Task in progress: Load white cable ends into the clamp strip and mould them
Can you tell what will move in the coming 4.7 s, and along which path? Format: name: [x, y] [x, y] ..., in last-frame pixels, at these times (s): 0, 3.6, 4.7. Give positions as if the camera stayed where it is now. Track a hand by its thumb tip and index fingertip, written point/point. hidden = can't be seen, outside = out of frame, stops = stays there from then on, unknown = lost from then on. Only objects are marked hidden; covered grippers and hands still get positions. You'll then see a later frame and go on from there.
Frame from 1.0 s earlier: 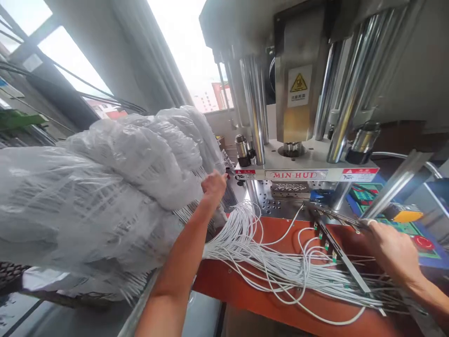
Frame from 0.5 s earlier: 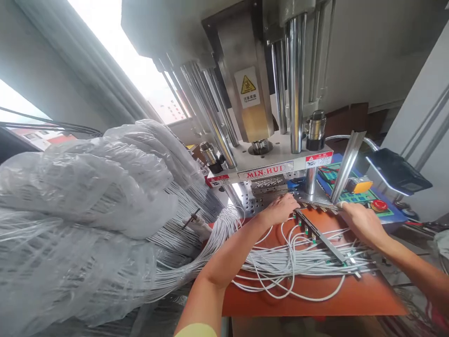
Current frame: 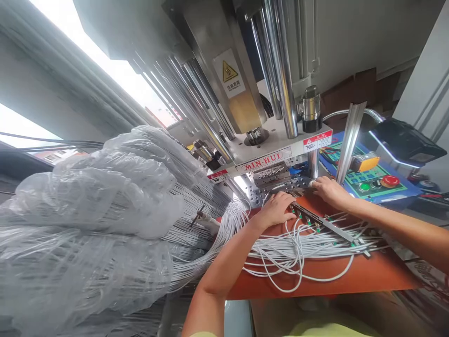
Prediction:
metal clamp strip: [324, 226] [273, 169] [278, 167]
bunch of white cables: [296, 239] [266, 187] [269, 186]
left hand: [295, 218]/[298, 203] [266, 183]/[265, 177] [275, 188]/[276, 177]
right hand: [316, 190]/[313, 190] [284, 170]/[269, 165] unknown

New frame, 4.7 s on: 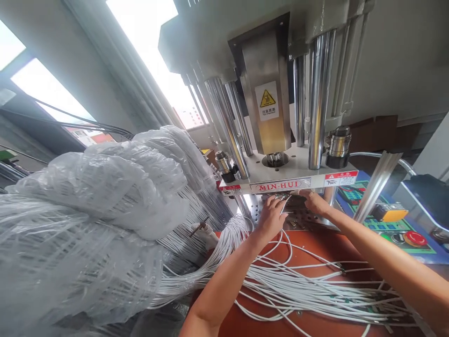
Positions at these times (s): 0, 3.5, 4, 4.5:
bunch of white cables: [281, 212] [277, 226] stops
left hand: [286, 215]/[289, 204] outside outside/[295, 304] outside/[303, 335]

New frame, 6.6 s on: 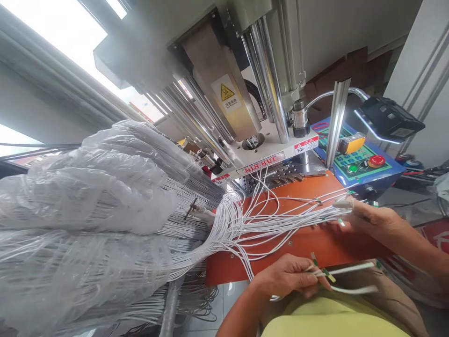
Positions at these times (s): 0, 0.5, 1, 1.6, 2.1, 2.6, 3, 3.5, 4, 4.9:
bunch of white cables: [312, 274] [295, 242] [295, 232] [296, 231] [307, 237] [313, 255] [310, 255] [307, 256] [303, 244] [282, 233]
left hand: [315, 272]/[327, 280] [299, 236]/[308, 242] [301, 217]/[310, 220] [307, 218]/[307, 220] [319, 232]/[325, 231] [332, 243]/[337, 245] [325, 235]/[326, 224] [318, 232]/[316, 217] [317, 232]/[315, 229] [292, 208]/[290, 213]
right hand: [345, 215]/[340, 212] [341, 235]/[327, 213] unknown

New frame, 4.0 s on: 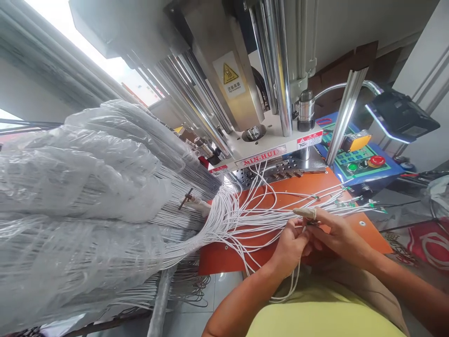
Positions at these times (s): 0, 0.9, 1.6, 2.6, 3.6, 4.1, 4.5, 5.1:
metal clamp strip: [298, 172] [296, 181] [298, 183] [301, 183] [298, 181] [302, 185] stops
bunch of white cables: [300, 240] [278, 227] [288, 222] [291, 219] [292, 216] [288, 212] [284, 208] [288, 211]
left hand: [315, 229]/[312, 226] [291, 203]/[288, 209] [307, 203]/[301, 206] [309, 201]/[303, 203] [309, 199]/[300, 198] [295, 188]/[299, 192] [285, 182]/[289, 181] [301, 195]/[300, 194]
right hand: [310, 227]/[296, 211] [309, 189]/[306, 187] [311, 196]/[308, 194] [311, 197]/[309, 195] [311, 196]/[305, 188] [302, 201]/[298, 182] [302, 200]/[298, 183] [302, 201]/[301, 190]

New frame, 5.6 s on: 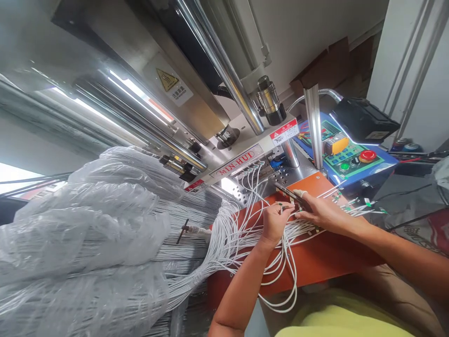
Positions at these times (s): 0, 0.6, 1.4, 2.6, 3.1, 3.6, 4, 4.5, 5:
left hand: [293, 208]/[295, 206] [280, 204]/[286, 203] [284, 202]/[289, 201] [283, 203]/[288, 202] [286, 202]/[286, 199] [260, 197]/[259, 189] [276, 200]/[279, 196] stops

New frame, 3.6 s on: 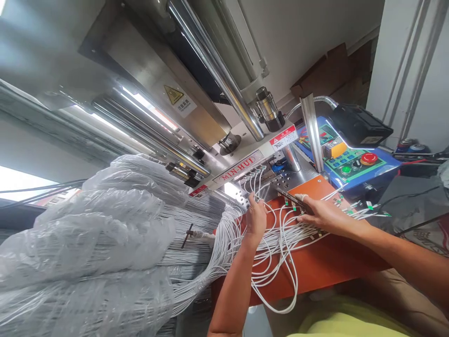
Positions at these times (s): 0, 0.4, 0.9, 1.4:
left hand: [262, 201]/[261, 193] [279, 203]/[281, 200] stops

